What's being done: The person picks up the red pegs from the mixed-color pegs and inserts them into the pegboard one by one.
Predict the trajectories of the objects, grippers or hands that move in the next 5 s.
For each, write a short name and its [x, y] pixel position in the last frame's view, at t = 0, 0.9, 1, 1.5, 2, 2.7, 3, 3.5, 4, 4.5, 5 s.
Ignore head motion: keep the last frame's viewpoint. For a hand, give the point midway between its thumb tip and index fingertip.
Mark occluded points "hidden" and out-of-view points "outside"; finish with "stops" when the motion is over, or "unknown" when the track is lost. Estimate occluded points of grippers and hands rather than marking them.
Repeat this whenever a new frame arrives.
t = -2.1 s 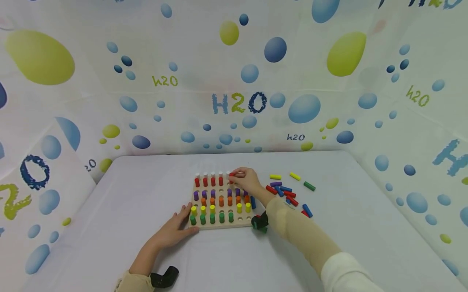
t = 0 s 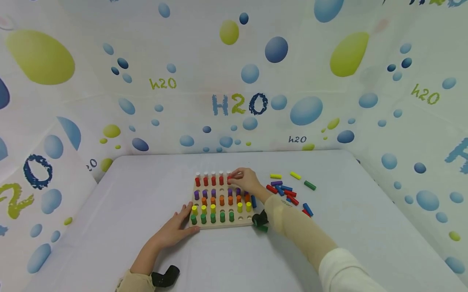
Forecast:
right hand: [224, 178] [243, 183] [244, 183] [249, 190] [254, 202] [256, 213] [256, 219] [255, 224] [255, 226] [255, 224] [259, 217]

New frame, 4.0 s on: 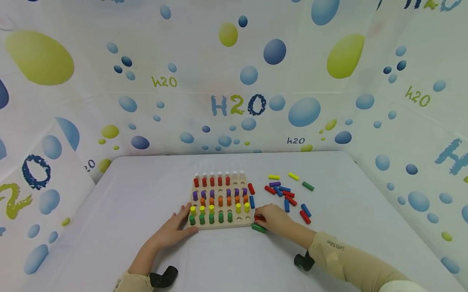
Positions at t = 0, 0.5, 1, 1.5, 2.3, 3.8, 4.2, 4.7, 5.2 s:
red wooden peg: [260, 217] [260, 216] [261, 213] [265, 208] [260, 202] [243, 181] [241, 179] [239, 178] [236, 177]
right hand: [249, 220] [249, 219] [253, 212] [258, 206] [255, 200] [236, 179] [234, 177] [232, 175] [229, 176]

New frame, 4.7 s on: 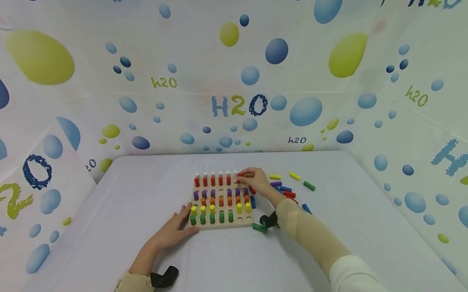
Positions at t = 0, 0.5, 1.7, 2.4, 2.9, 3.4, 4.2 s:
right hand: [232, 176] [230, 176] [230, 178] [235, 179] [241, 181] [249, 188] [262, 198]

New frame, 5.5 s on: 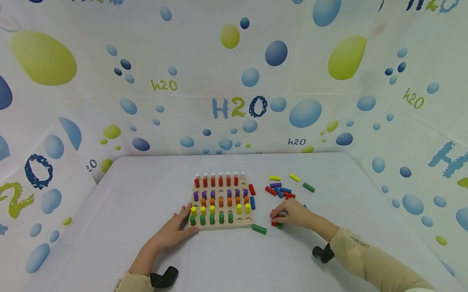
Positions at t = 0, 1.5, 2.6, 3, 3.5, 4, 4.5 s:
red wooden peg: [275, 220] [276, 223] [278, 207] [272, 200] [261, 193] [251, 184] [246, 178]
green wooden peg: [280, 225] [289, 230] [288, 225] stops
right hand: [266, 220] [266, 225] [274, 204] [267, 197] [257, 190] [247, 183] [239, 175]

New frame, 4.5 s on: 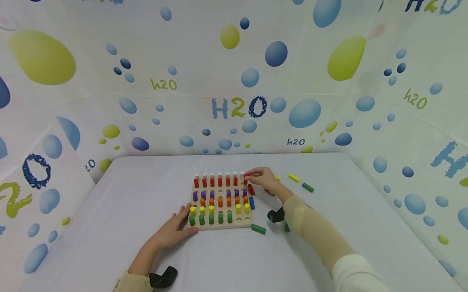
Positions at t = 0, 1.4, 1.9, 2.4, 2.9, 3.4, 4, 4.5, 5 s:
right hand: [239, 176] [238, 177] [239, 177] [245, 178] [254, 181] [260, 184] [261, 188] [261, 194] [261, 194]

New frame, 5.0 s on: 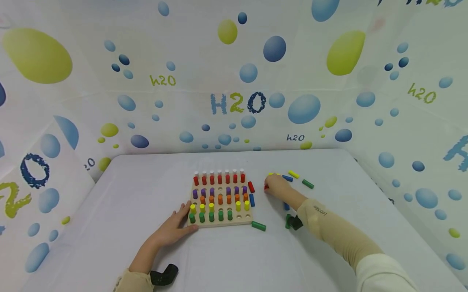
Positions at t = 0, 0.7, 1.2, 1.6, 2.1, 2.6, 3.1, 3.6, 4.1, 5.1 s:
red wooden peg: [267, 187] [267, 182] [268, 180] [263, 178] [253, 175] [239, 173] [225, 172] [211, 174] [202, 177] [195, 180]
right hand: [260, 190] [259, 185] [261, 178] [257, 176] [248, 172] [234, 171] [219, 171] [204, 173] [196, 176] [189, 181]

